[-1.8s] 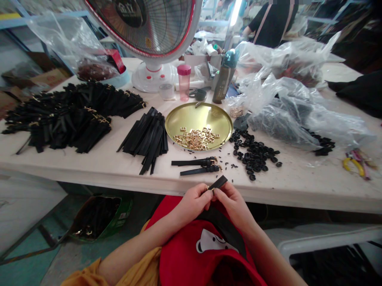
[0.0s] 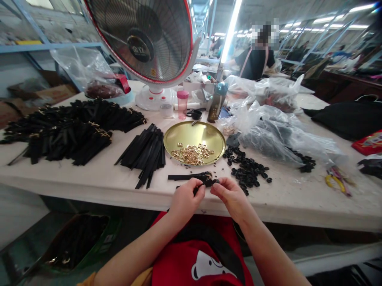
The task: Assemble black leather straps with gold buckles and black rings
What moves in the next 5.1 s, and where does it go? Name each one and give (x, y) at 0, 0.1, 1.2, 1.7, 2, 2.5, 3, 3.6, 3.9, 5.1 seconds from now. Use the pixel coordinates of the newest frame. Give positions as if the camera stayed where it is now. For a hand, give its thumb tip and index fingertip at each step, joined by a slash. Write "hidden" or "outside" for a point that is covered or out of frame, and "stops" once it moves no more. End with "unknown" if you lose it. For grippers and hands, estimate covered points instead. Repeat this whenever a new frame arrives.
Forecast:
black leather strap with gold buckle: (200, 188) (200, 190) (203, 196) (207, 206) (205, 210) (208, 211) (207, 212) (210, 220) (211, 221) (209, 217)
left hand: (204, 187)/(204, 188) (203, 190)/(204, 192) (200, 194)/(196, 194) (204, 204)/(201, 207) (199, 216)/(198, 215) (205, 218)/(205, 213) (205, 215)/(204, 215) (207, 224)/(206, 218) (211, 222)/(208, 218) (206, 226)/(203, 232)
right hand: (214, 185)/(216, 186) (214, 186)/(216, 187) (213, 186)/(208, 192) (208, 204)/(206, 206) (215, 203)/(211, 206) (210, 207)/(211, 206) (208, 210)/(209, 211) (210, 219)/(212, 220) (212, 216)/(214, 220) (211, 208)/(209, 207)

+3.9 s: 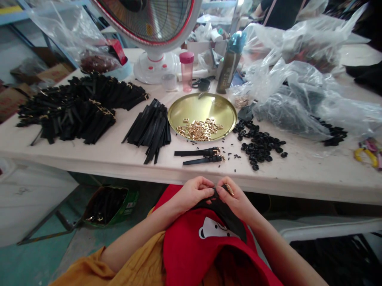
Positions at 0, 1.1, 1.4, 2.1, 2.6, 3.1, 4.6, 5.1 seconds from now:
black leather strap with gold buckle: (216, 191) (214, 188) (214, 183) (214, 182) (215, 184) (217, 183) (103, 113) (96, 128)
bunch of buckled black straps: (201, 156) (201, 156) (201, 156) (201, 156) (201, 156) (201, 156) (108, 117) (99, 134)
left hand: (215, 192)/(212, 188) (211, 195)/(208, 200) (217, 193)/(212, 196) (214, 184)/(212, 194) (214, 189)/(213, 197) (216, 190)/(214, 199) (100, 122)/(100, 114) (116, 124)/(116, 120)
right hand: (217, 186)/(219, 190) (216, 179)/(214, 179) (219, 175)/(214, 178) (219, 173)/(213, 175) (221, 177)/(214, 178) (225, 178)/(215, 177) unknown

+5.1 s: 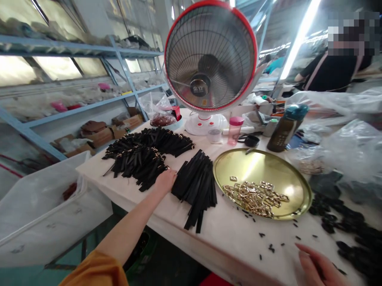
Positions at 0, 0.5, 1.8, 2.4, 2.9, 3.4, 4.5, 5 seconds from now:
black leather strap: hidden hidden outside outside outside (287, 261) (294, 264) (301, 267)
left hand: (174, 175)/(175, 170) (190, 172)/(186, 176) outside (301, 281)/(293, 267) (297, 275)/(291, 263) (291, 271)/(296, 264) (292, 267)/(298, 282) (301, 273)/(299, 283)

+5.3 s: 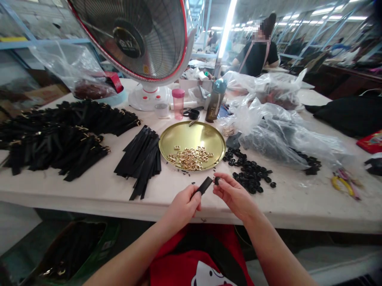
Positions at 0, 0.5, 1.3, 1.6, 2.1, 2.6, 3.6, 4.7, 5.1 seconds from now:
black leather strap: (201, 191) (200, 201) (198, 205) (198, 205) (200, 207) (183, 182) (182, 214) (199, 210) (202, 211)
black ring: (217, 181) (210, 194) (201, 203) (201, 204) (203, 205) (182, 183) hidden hidden hidden
gold buckle: hidden hidden hidden hidden hidden (194, 168) (198, 205) (204, 205) (201, 216)
left hand: (199, 194)/(201, 200) (197, 205)/(198, 211) (197, 209)/(195, 217) (198, 208)/(197, 216) (201, 210)/(202, 216) (181, 185)/(185, 184) (197, 209)/(192, 214) (198, 215)/(198, 221) (197, 217)/(195, 226)
right hand: (219, 181)/(215, 174) (212, 193)/(210, 188) (203, 202)/(200, 198) (204, 203)/(202, 200) (206, 201)/(207, 205) (194, 172)/(193, 174) (198, 213)/(200, 200) (206, 201)/(209, 203) (206, 209)/(204, 215)

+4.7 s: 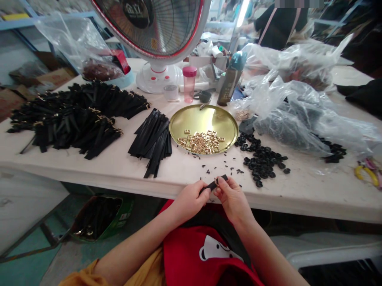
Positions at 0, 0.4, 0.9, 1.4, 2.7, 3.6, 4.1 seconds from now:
black leather strap: (211, 187) (213, 189) (214, 187) (217, 176) (211, 177) (212, 179) (214, 195)
gold buckle: (217, 183) (213, 193) (211, 189) (214, 176) hidden (212, 180) (217, 197)
black ring: hidden hidden hidden (250, 156) (223, 173) (214, 180) hidden
left hand: (210, 191)/(209, 196) (209, 193)/(207, 201) (216, 194)/(212, 200) (220, 177)/(220, 180) (213, 180)/(213, 183) (209, 182)/(211, 176) (212, 194)/(210, 194)
right hand: (219, 179)/(221, 181) (218, 186)/(215, 192) (216, 189)/(217, 191) (251, 158)/(250, 159) (227, 172)/(226, 174) (217, 179)/(215, 179) (219, 193)/(214, 196)

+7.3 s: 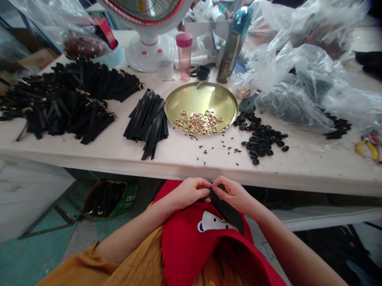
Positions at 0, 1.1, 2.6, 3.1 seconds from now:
left hand: (209, 193)/(215, 189) (209, 190)/(206, 193) (216, 193)/(210, 199) (215, 194)/(209, 206)
right hand: (215, 189)/(215, 192) (216, 179)/(214, 180) (213, 185)/(208, 181) (217, 190)/(210, 185)

